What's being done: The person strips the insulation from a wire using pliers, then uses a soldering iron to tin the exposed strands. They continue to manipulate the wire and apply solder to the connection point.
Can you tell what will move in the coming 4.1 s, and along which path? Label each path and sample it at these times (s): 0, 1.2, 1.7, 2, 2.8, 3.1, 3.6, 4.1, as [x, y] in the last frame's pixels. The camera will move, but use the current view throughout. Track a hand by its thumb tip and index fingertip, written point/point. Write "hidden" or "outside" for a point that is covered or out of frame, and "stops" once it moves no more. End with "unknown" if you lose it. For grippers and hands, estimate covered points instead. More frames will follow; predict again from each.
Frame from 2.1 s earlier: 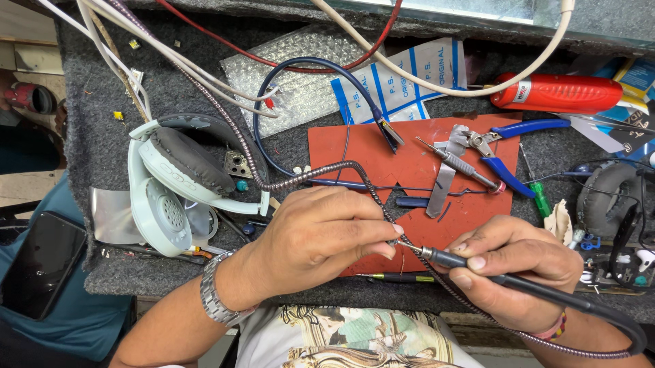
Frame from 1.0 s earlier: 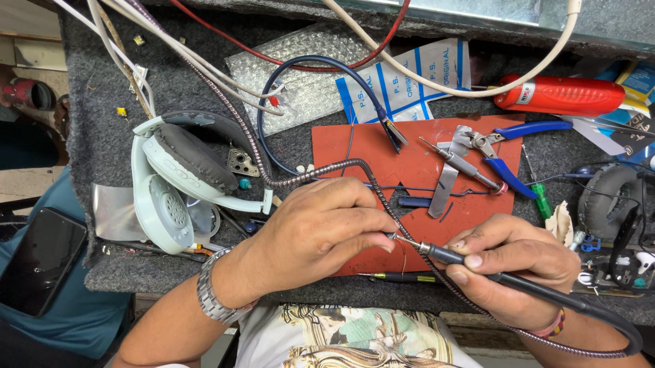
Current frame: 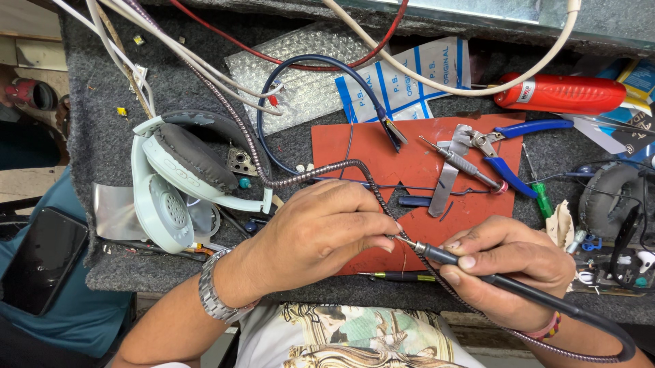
black soldering iron: [488, 277] [483, 277] [484, 281] [483, 280] [484, 278] [501, 283] [498, 287] [489, 283]
left hand: [388, 252]/[392, 227] [384, 251]/[384, 232] [387, 252]/[386, 233] [386, 254]/[386, 234] [390, 254]/[390, 233] [382, 241]/[383, 222] [382, 245]/[385, 228] [386, 251]/[391, 234]
right hand: [450, 271]/[463, 264] [446, 274]/[457, 264] [446, 275]/[458, 264] [446, 276]/[456, 264] [447, 274]/[461, 263] [461, 275]/[477, 268] [461, 283]/[477, 274] [454, 278]/[468, 270]

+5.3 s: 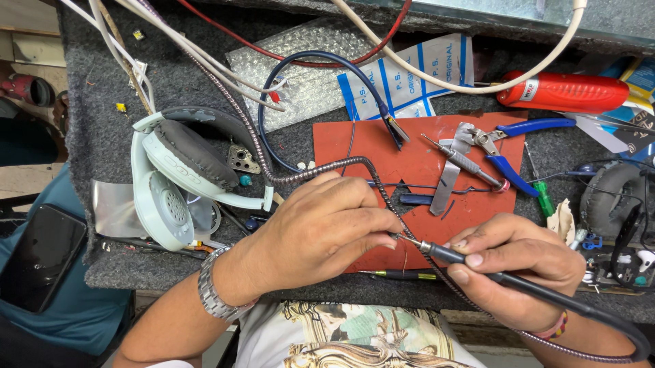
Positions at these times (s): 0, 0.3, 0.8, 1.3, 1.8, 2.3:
black soldering iron: [492, 274] [489, 276] [495, 280] [532, 251] [514, 225] [481, 214]
small dark blue earphone part: [394, 235] [394, 237] [392, 230] [374, 231] hidden hidden
left hand: [387, 247]/[394, 229] [388, 247]/[395, 230] [383, 241]/[389, 223] [366, 247]/[372, 222] [392, 192]/[396, 176] [379, 177]/[393, 150]
right hand: [456, 270]/[469, 264] [452, 271]/[465, 263] [461, 271]/[477, 263] [502, 242]/[524, 237] [489, 213]/[515, 213] [458, 200]/[480, 204]

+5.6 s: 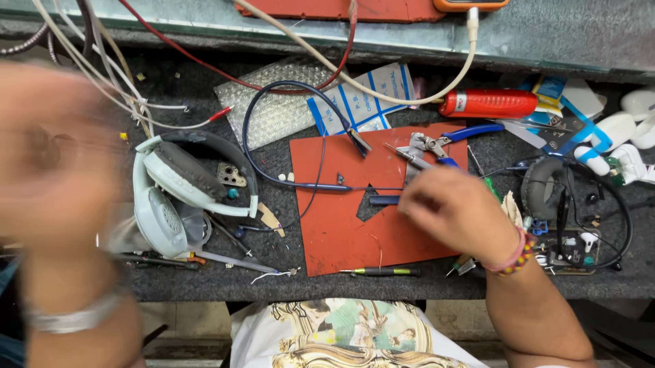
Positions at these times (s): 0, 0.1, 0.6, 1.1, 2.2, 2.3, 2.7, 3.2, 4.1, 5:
small dark blue earphone part: [341, 179] [341, 179] [338, 181] [336, 183] hidden hidden hidden [358, 203] [362, 216] [360, 206]
green and black precision screwdriver: [381, 272] [381, 272] [382, 277] [427, 231] [410, 226] [409, 227] [408, 224] [406, 223] [411, 234] [430, 207]
right hand: [407, 211]/[407, 201] [398, 254]/[395, 243] [386, 288]/[393, 272] [411, 240]/[407, 220] [403, 237]/[405, 217] [401, 236]/[403, 217] [401, 229]/[404, 210] [406, 230]/[415, 211] [407, 239]/[410, 221] [426, 221]/[415, 206]

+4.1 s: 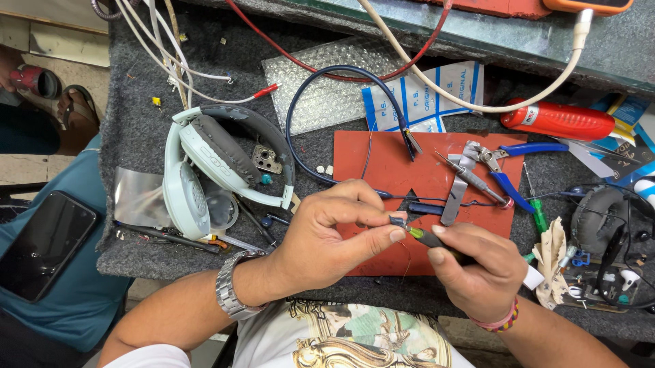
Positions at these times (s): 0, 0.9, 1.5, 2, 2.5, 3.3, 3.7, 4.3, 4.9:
small dark blue earphone part: [397, 222] [395, 211] [404, 244] [398, 247] [398, 234] [402, 222] [404, 237] [379, 197] [378, 213]
green and black precision screwdriver: [447, 248] [473, 223] [447, 246] [439, 247] [463, 233] [463, 245] [444, 250] [460, 243] [440, 244]
left hand: [396, 238]/[398, 226] [392, 226]/[384, 205] [396, 260]/[396, 250] [394, 254]/[396, 249] [389, 241]/[395, 239] [388, 230]/[400, 218] [395, 244]/[412, 202] [368, 203]/[377, 190] [371, 220]/[375, 208]
right hand: [433, 250]/[440, 231] [458, 234]/[447, 217] [415, 253]/[408, 239] [416, 251]/[410, 237] [436, 232]/[437, 226] [426, 246]/[436, 215] [408, 251]/[411, 236] [438, 241]/[438, 212] [426, 247]/[436, 232]

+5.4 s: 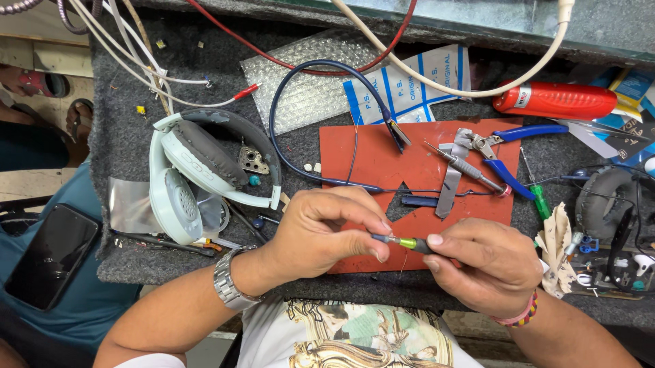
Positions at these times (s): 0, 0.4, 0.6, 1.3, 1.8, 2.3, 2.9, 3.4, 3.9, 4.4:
small dark blue earphone part: [380, 237] [385, 249] [388, 252] [387, 243] [388, 258] [390, 257] [359, 209] [382, 214] [387, 217] [386, 218]
green and black precision screwdriver: [442, 249] [444, 256] [444, 257] [447, 247] [452, 258] [444, 259] [448, 227] [497, 217] [469, 240] [444, 279]
left hand: [379, 252]/[382, 235] [387, 266]/[386, 245] [391, 272]/[390, 248] [386, 258]/[387, 238] [389, 274]/[389, 254] [392, 279]/[387, 253] [374, 223]/[369, 207] [390, 229]/[379, 211] [384, 228]/[379, 214] [382, 227]/[380, 212]
right hand: [431, 254]/[436, 236] [432, 264]/[435, 243] [430, 266]/[433, 247] [431, 250]/[440, 238] [434, 264]/[443, 248] [429, 266]/[428, 247] [451, 224]/[436, 210] [487, 229]/[486, 213] [430, 241]/[454, 237] [413, 264]/[420, 257]

